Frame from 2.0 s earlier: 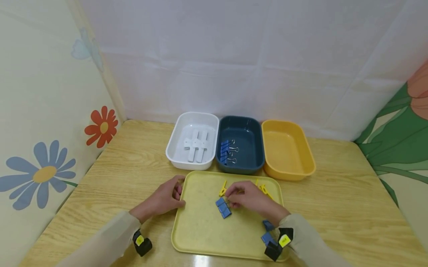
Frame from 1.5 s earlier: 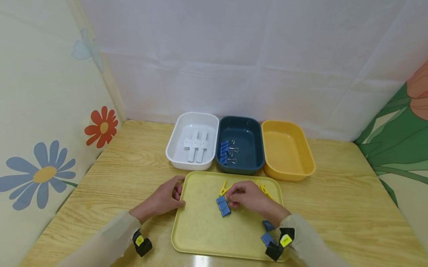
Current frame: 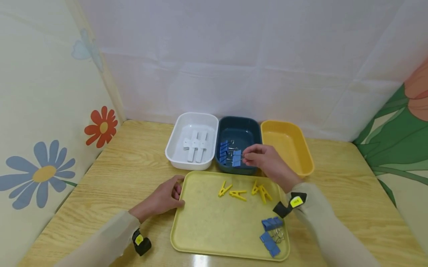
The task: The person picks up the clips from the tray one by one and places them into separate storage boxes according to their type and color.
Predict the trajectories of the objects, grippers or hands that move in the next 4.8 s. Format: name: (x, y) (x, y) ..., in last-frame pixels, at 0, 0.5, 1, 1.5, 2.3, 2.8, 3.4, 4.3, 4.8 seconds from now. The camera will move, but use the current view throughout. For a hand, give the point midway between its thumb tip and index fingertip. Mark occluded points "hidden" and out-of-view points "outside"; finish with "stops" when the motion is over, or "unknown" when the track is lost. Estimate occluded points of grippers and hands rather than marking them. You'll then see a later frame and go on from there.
right hand: (236, 154) (235, 150) (234, 150) (231, 153) (229, 154) (232, 151) (235, 152) (241, 165) (247, 173)

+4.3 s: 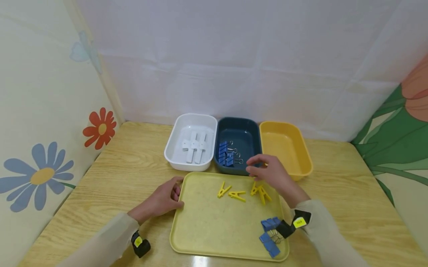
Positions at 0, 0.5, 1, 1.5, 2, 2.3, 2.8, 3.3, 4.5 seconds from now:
blue binder clip: (271, 225) (271, 225) (271, 225) (271, 225) (271, 225) (271, 225) (260, 215) (256, 214) (256, 212)
right hand: (240, 166) (247, 174) (252, 179) (256, 188) (258, 210) (259, 218) (252, 208) (249, 200) (252, 202)

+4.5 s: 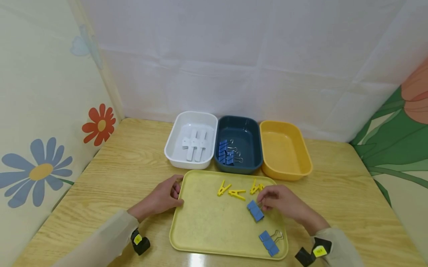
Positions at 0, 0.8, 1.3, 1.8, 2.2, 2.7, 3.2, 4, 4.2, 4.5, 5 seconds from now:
blue binder clip: (256, 211) (257, 195) (255, 183) (254, 171) (250, 163) (246, 155) (246, 151) (240, 144) (239, 143) (238, 143) (235, 144)
right hand: (252, 201) (256, 187) (255, 175) (255, 165) (252, 157) (246, 151) (245, 146) (238, 140) (237, 139) (236, 139) (233, 140)

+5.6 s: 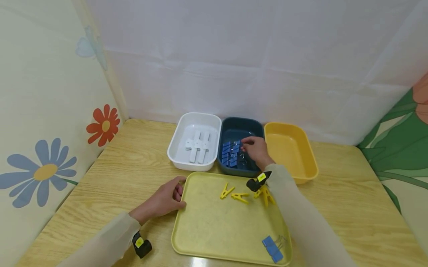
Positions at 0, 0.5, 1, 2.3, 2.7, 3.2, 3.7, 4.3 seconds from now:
right hand: (235, 143) (234, 142) (236, 142) (241, 144) (241, 147) (244, 150) (246, 155) (249, 162)

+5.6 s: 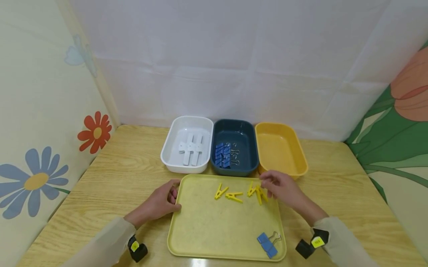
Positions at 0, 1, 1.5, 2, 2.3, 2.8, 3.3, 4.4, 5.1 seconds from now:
blue binder clip: (267, 245) (267, 245) (268, 245) (266, 239) (264, 231) (260, 214) (255, 189) (247, 158) (245, 150)
right hand: (254, 181) (263, 225) (266, 237) (264, 230) (262, 222) (259, 205) (257, 184) (246, 155) (240, 148)

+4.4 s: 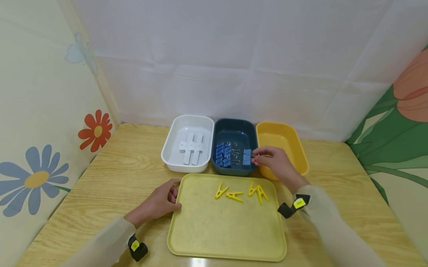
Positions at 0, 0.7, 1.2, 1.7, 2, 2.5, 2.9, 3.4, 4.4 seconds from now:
blue binder clip: (247, 157) (246, 150) (238, 152) (234, 155) stops
right hand: (247, 154) (240, 147) (234, 149) (231, 150) (232, 151) (236, 147) (242, 147) (251, 157) (253, 187)

